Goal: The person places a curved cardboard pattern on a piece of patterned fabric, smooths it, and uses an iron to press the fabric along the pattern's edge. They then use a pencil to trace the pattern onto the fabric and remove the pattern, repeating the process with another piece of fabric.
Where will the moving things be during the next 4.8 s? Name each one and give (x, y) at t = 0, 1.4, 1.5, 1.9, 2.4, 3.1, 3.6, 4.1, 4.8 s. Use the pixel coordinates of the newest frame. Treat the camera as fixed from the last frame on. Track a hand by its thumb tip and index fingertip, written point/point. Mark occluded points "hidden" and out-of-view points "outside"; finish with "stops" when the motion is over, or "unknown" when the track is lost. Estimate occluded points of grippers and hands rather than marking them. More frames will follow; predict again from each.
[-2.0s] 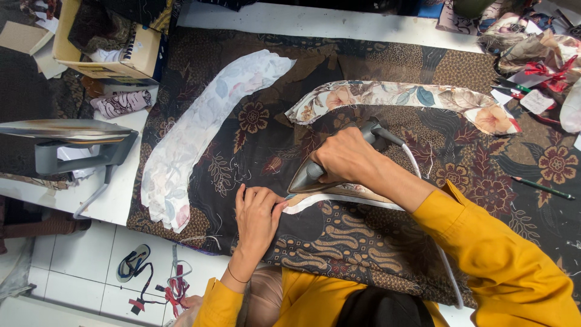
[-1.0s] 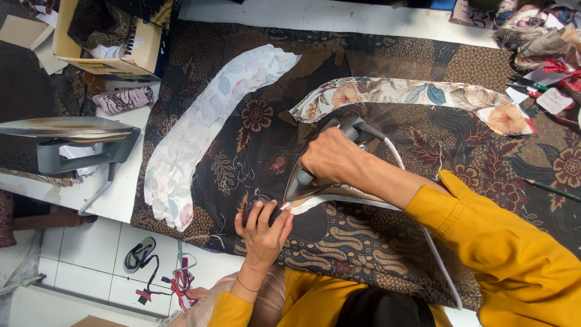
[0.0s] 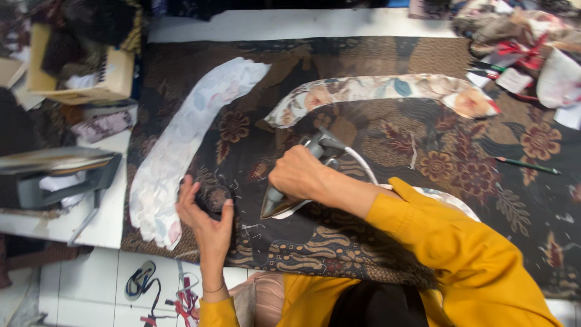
dark grey clothes iron: (300, 178) outside outside outside stops
green pencil: (527, 165) (527, 165) (527, 165) (503, 157) (495, 248) (479, 250) (486, 251) (478, 253) (474, 249)
left hand: (229, 203)/(199, 186) (379, 211)/(385, 202) (395, 212)/(402, 205) (417, 206)/(424, 202) (421, 213)/(428, 211) (423, 216)/(435, 216) (425, 218)/(437, 218) (427, 219)/(438, 218) (431, 220)/(441, 220)
right hand: (290, 191)/(293, 183) outside outside (474, 162)/(477, 156) (449, 237)/(452, 223) (441, 236)/(450, 232) stops

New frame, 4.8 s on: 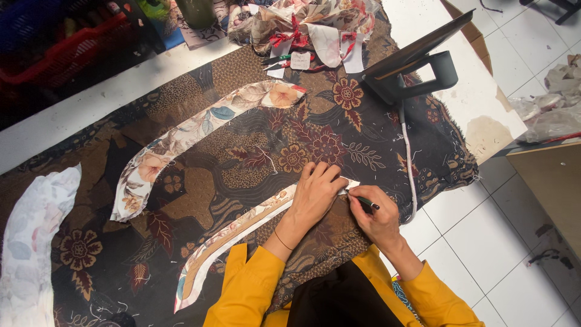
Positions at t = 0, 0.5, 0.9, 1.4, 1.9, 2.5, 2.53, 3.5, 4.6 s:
green pencil: (363, 201) (368, 198) (362, 198) (361, 192) (353, 189) (360, 188) (357, 188) (335, 187) (330, 189)
left hand: (338, 187)/(345, 182) (339, 186)/(346, 182) (337, 185)/(346, 181) (327, 184)/(330, 181) (327, 184)/(331, 181) (328, 185)/(332, 182) (328, 185)/(331, 182) (313, 186)/(315, 180) (291, 199)/(293, 192)
right hand: (353, 196)/(356, 189) (356, 193)/(360, 187) (350, 196)/(354, 189) (347, 191)/(351, 186) (342, 190)/(345, 184) (345, 189)/(348, 183) (343, 189)/(345, 183) (326, 188)/(328, 182) (317, 190)/(318, 184)

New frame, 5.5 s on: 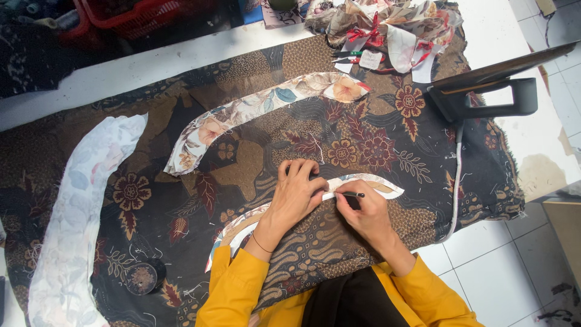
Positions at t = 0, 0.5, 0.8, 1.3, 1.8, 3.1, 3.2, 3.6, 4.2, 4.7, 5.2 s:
green pencil: (350, 194) (366, 190) (322, 204) (330, 199) (343, 193) (300, 205) (304, 203) (302, 202) (281, 211) (286, 207) (286, 204)
left hand: (322, 195)/(323, 189) (299, 199)/(302, 194) (300, 200)/(301, 194) (303, 199)/(306, 192) (306, 197)/(308, 193) (279, 207)/(281, 200) (280, 207)/(282, 201) (280, 208)/(282, 200) (257, 222)/(259, 214) (260, 219)/(262, 211) (254, 221)/(256, 214)
right hand: (342, 194)/(347, 189) (355, 188)/(359, 185) (317, 203)/(321, 199) (320, 201)/(323, 195) (328, 195)/(332, 191) (294, 209)/(295, 203) (294, 208)/(295, 201) (292, 207)/(293, 201) (277, 215)/(279, 210) (277, 213)/(278, 207) (275, 212)/(277, 204)

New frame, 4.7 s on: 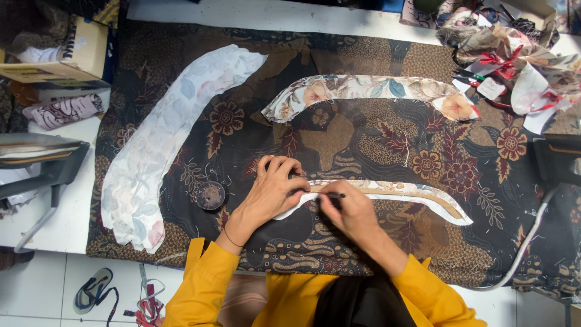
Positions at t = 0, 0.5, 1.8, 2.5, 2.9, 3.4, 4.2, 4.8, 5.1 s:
green pencil: (332, 195) (334, 192) (309, 205) (295, 212) (307, 223) (298, 225) (300, 226) stops
left hand: (301, 196)/(306, 190) (295, 196)/(300, 190) (280, 208)/(287, 197) (274, 211)/(286, 198) (269, 212)/(285, 199) (266, 214)/(283, 199) (266, 214)/(283, 199) (268, 210)/(283, 200) (273, 210)/(285, 200)
right hand: (321, 197)/(326, 191) (320, 195)/(325, 189) (297, 209)/(299, 202) (287, 217)/(287, 209) (293, 223)/(294, 216) (285, 224)/(288, 219) (285, 223)/(288, 218) (287, 225)/(292, 220) (289, 224)/(294, 219)

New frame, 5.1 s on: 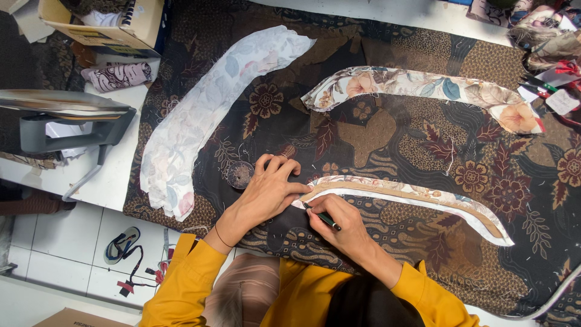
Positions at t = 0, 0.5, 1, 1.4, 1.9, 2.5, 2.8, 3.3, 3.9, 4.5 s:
green pencil: (324, 218) (320, 215) (322, 215) (326, 215) (325, 213) (319, 212) (316, 211) (335, 209) (342, 201) (339, 202)
right hand: (310, 214)/(316, 211) (308, 213)/(315, 209) (307, 212)/(315, 209) (313, 213)/(321, 210) (312, 210)/(321, 207) (307, 210)/(313, 205) (305, 210)/(311, 206) (319, 208)/(326, 204) (324, 200)/(332, 196) (323, 196)/(331, 193)

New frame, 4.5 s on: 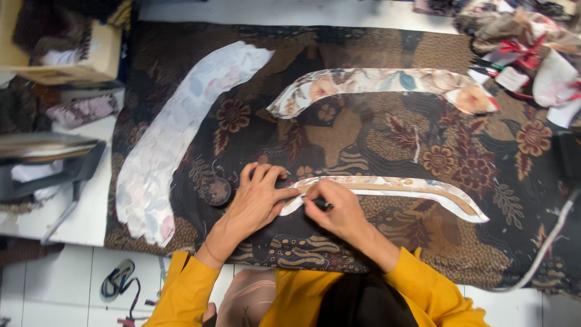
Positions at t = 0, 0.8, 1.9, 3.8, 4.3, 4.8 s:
green pencil: (321, 203) (403, 197) (495, 184) stops
curved brown cardboard pattern: (383, 187) (383, 187) (352, 182) hidden hidden (223, 116)
curved floral fabric strip with white lining: (383, 183) (383, 183) (383, 183) (375, 183) (390, 232) (394, 231)
left hand: (281, 204)/(297, 192) (269, 203)/(281, 194) (406, 210)/(416, 201) unknown
right hand: (308, 200)/(315, 196) (378, 194)/(387, 196) (426, 207)/(437, 200) (428, 212)/(428, 201) (445, 208)/(443, 200) (433, 204)/(434, 196)

